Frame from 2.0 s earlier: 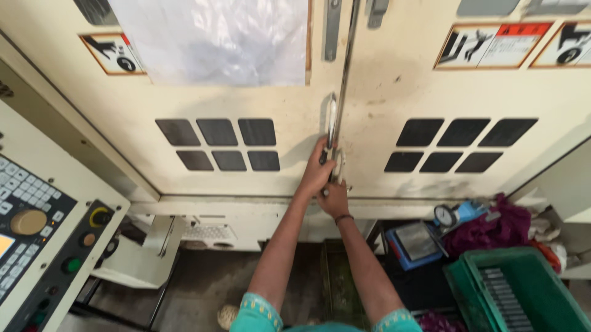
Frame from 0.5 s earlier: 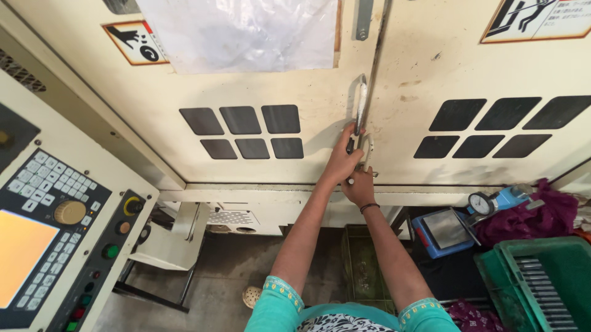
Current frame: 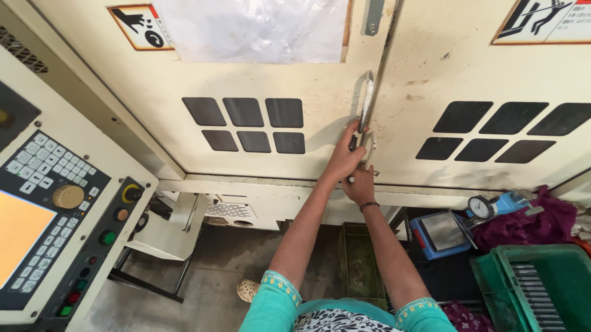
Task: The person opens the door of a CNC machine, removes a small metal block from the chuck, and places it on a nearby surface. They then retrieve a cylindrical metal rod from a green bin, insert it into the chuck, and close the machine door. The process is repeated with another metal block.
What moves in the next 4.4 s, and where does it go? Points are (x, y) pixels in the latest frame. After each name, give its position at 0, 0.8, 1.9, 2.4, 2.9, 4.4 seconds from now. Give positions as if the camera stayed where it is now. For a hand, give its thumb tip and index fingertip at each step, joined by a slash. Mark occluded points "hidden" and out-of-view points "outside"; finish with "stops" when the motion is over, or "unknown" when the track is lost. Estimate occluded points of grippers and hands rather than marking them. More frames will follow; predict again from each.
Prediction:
cream sliding machine door with plastic paper sleeve: (245, 69) (245, 69) (245, 69) (246, 68) (226, 69) (150, 83)
cream sliding machine door with two warning labels: (489, 76) (489, 76) (489, 76) (488, 76) (487, 77) (395, 161)
dark metal rod: (353, 143) (353, 144) (355, 144) (353, 135) (335, 132) (180, 149)
shiny cylindrical metal rod: (351, 178) (351, 179) (352, 179) (351, 178) (354, 177) (250, 99)
left hand: (362, 149)/(359, 119) (361, 150)/(361, 120) (364, 150)/(363, 120) (365, 141)/(367, 129) (344, 140)/(347, 129) (190, 150)/(187, 133)
right hand: (338, 170)/(339, 171) (340, 170)/(341, 172) (340, 171)/(341, 171) (337, 166)/(340, 171) (338, 161)/(342, 167) (250, 67)/(246, 76)

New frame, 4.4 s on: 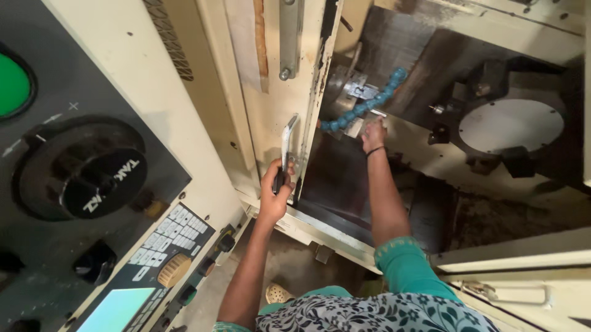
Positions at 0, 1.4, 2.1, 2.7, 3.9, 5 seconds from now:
dark metal rod: (277, 181) (275, 178) (274, 179) (275, 180) (247, 284) (440, 252)
shiny cylindrical metal rod: (365, 135) (370, 145) (376, 119) (381, 114) hidden hidden
machined cylindrical metal rod: (378, 113) (383, 123) (363, 154) (383, 126) (322, 247) (476, 265)
left hand: (287, 185)/(291, 164) (287, 177)/(285, 168) (287, 177)/(284, 168) (287, 179)/(284, 168) (255, 268)/(255, 270) (455, 259)/(463, 225)
right hand: (383, 99)/(370, 106) (398, 98)/(375, 109) (365, 119)/(392, 105) (373, 119)/(387, 106) (313, 246)/(307, 238) (462, 257)/(455, 253)

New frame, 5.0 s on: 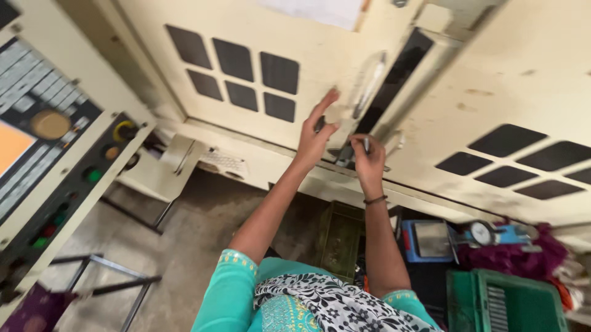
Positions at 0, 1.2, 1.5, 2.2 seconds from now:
cream sliding machine door with plastic paper sleeve: (268, 51) (280, 56) (281, 58) (285, 43)
dark metal rod: (319, 124) (371, 138) (379, 139) (319, 195)
machined cylindrical metal rod: (367, 145) (411, 172) (411, 176) (346, 177)
left hand: (333, 128)/(332, 95) (383, 147)/(383, 111) (391, 147)/(388, 109) (318, 178)/(321, 174)
right hand: (355, 139)/(350, 138) (409, 175)/(407, 169) (411, 172)/(400, 186) (343, 184)/(343, 174)

